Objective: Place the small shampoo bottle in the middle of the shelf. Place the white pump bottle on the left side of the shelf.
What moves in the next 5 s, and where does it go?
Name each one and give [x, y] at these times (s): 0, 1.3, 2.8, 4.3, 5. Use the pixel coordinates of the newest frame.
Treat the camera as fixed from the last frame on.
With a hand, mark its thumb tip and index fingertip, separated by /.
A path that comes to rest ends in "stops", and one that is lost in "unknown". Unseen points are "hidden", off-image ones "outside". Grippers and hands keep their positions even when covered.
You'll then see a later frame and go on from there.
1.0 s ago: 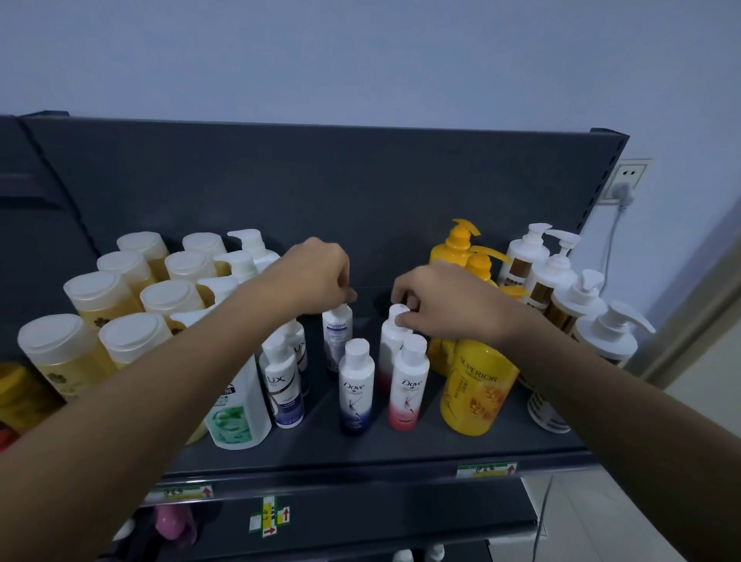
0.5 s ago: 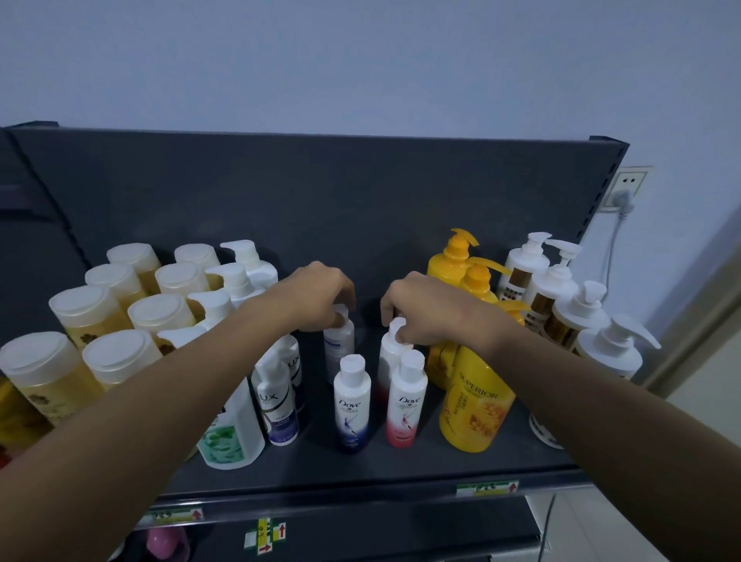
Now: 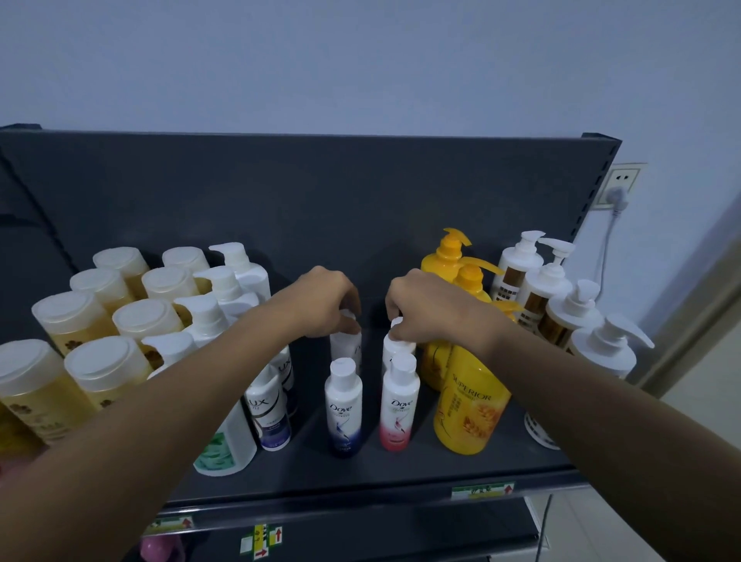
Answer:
small white and pink Dove bottle: [396, 350] [374, 367] [374, 367] hidden hidden
small white Lux bottle: [267, 409] [267, 409] [289, 417] [291, 409] [291, 409]
small white Lux bottle: [284, 373] [284, 373] [297, 362] [284, 356] [284, 356]
white Clear pump bottle: [220, 435] [220, 435] [220, 435] [212, 417] [216, 413]
white pump bottle: [208, 324] [208, 324] [208, 324] [222, 331] [216, 335]
left hand: [357, 327]/[357, 314] [274, 340]/[271, 326] [302, 366]/[261, 364] [210, 349]/[207, 316] [171, 277]/[172, 274]
right hand: [392, 328]/[397, 320] [306, 316]/[308, 298] [290, 342]/[287, 326] [213, 317]/[213, 305] [223, 254]/[227, 243]

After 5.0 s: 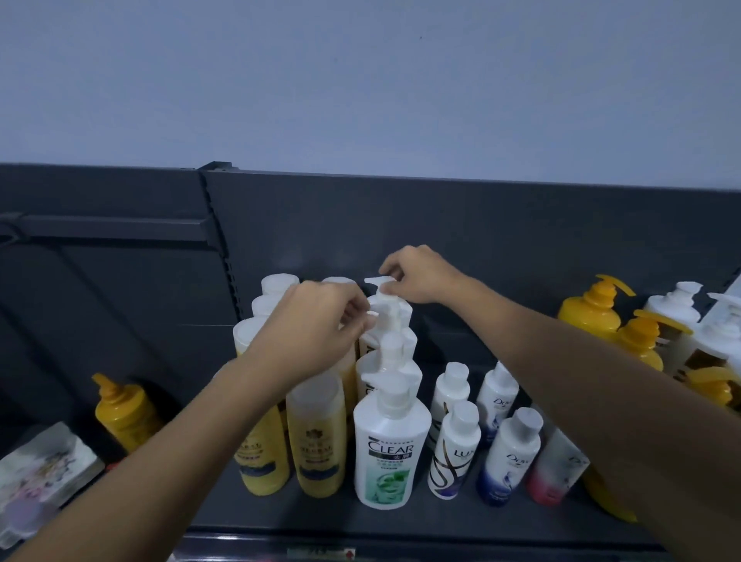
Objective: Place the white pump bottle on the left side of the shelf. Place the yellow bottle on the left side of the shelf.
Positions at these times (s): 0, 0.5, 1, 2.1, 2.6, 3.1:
yellow bottle with white cap: [248, 338] [248, 338] [248, 338] [248, 338] [264, 352] [264, 354]
left hand: [375, 316]/[367, 311] [390, 313]/[386, 306] [261, 361]/[263, 346] [259, 342]/[264, 316] [269, 346]/[277, 316] [272, 342]/[278, 320]
right hand: [382, 288]/[381, 277] [388, 291]/[374, 290] [319, 352]/[322, 333] [302, 342]/[311, 323] [312, 359]/[311, 333] [304, 341]/[308, 323]

